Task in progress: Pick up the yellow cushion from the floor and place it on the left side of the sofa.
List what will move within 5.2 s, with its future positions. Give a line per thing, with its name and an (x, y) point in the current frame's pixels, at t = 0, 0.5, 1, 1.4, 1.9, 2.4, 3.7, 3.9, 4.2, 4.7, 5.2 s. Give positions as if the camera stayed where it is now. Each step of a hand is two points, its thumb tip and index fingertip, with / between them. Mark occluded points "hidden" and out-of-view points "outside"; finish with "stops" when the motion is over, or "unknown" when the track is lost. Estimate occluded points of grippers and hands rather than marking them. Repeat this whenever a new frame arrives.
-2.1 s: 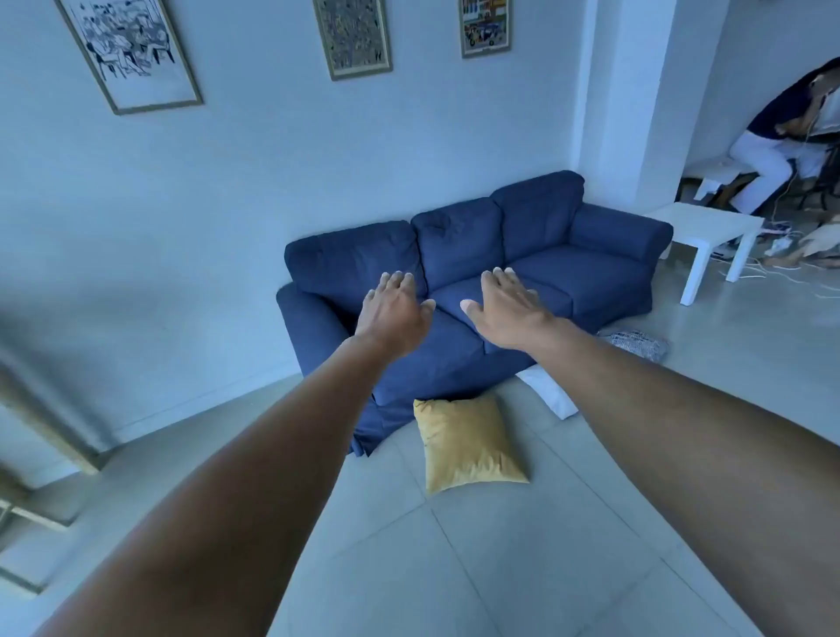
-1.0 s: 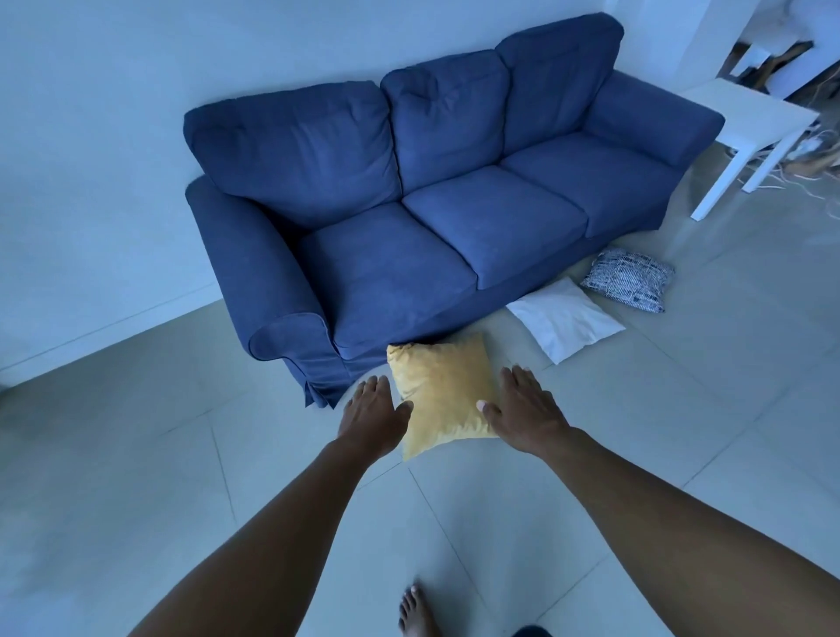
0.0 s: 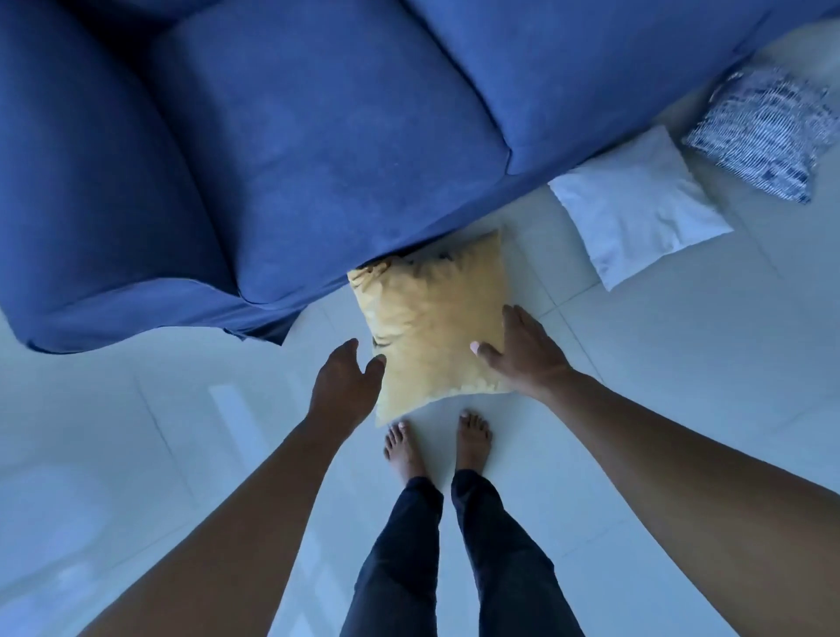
yellow cushion: (437, 326) (437, 326) (447, 336) (470, 374) (449, 276) (362, 118) (250, 21) (252, 22) (255, 34) (260, 44) (250, 46)
left hand: (378, 354)/(351, 341) (390, 324)/(370, 341) (402, 323)/(406, 334) (407, 368)/(408, 377) (292, 295)/(317, 291) (51, 92)/(86, 70) outside outside outside outside outside
right hand: (473, 337)/(506, 302) (469, 303)/(497, 307) (476, 415)/(480, 408) (535, 315)/(535, 336) (661, 159)/(624, 200) outside outside outside outside outside outside

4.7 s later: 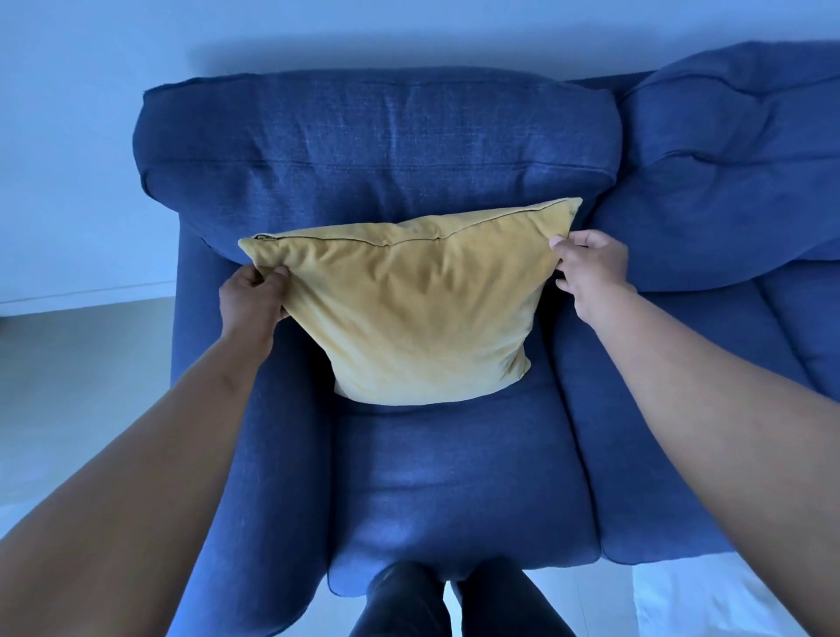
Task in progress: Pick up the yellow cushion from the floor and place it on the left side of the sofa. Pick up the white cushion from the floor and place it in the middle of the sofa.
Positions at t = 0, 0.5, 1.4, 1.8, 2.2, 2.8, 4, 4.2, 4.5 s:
white cushion: (702, 598) (702, 598) (702, 598) (702, 598) (702, 598) (702, 598) outside outside outside
left hand: (283, 269)/(284, 272) (391, 371)/(396, 372) outside outside outside (760, 552)/(738, 524) outside outside outside
right hand: (550, 238)/(554, 246) (603, 351)/(610, 342) outside outside outside outside outside outside outside

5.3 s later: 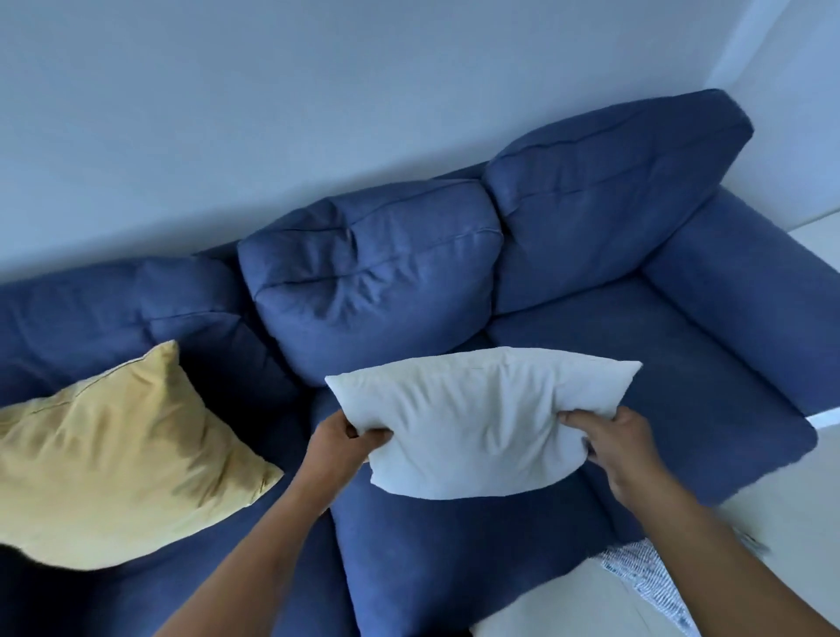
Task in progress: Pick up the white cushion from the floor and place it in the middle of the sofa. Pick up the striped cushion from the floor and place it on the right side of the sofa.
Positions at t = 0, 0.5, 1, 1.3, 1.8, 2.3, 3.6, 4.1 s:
white cushion: (479, 420) (424, 367) (408, 354) (407, 354) (400, 352) (393, 363) stops
left hand: (386, 431)/(379, 418) (348, 374)/(337, 382) (332, 352)/(327, 358) (328, 315)/(326, 315) (306, 328)/(305, 335) (472, 372)/(462, 360) outside (769, 538)/(742, 522)
right hand: (555, 414)/(565, 406) (478, 335)/(487, 323) (458, 299)/(462, 301) (460, 268)/(464, 281) (466, 265)/(468, 280) (549, 347)/(560, 340) outside outside

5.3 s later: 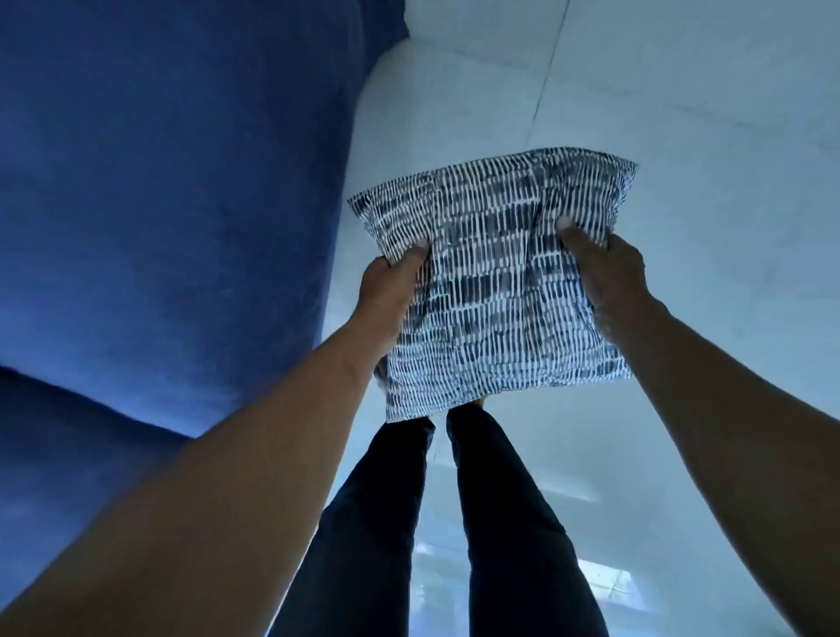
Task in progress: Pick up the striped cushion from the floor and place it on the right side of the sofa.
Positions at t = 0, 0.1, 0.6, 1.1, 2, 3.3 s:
black-and-white striped cushion: (495, 280) (513, 286) hidden hidden outside outside
right hand: (559, 218)/(561, 233) (602, 209)/(606, 224) unknown

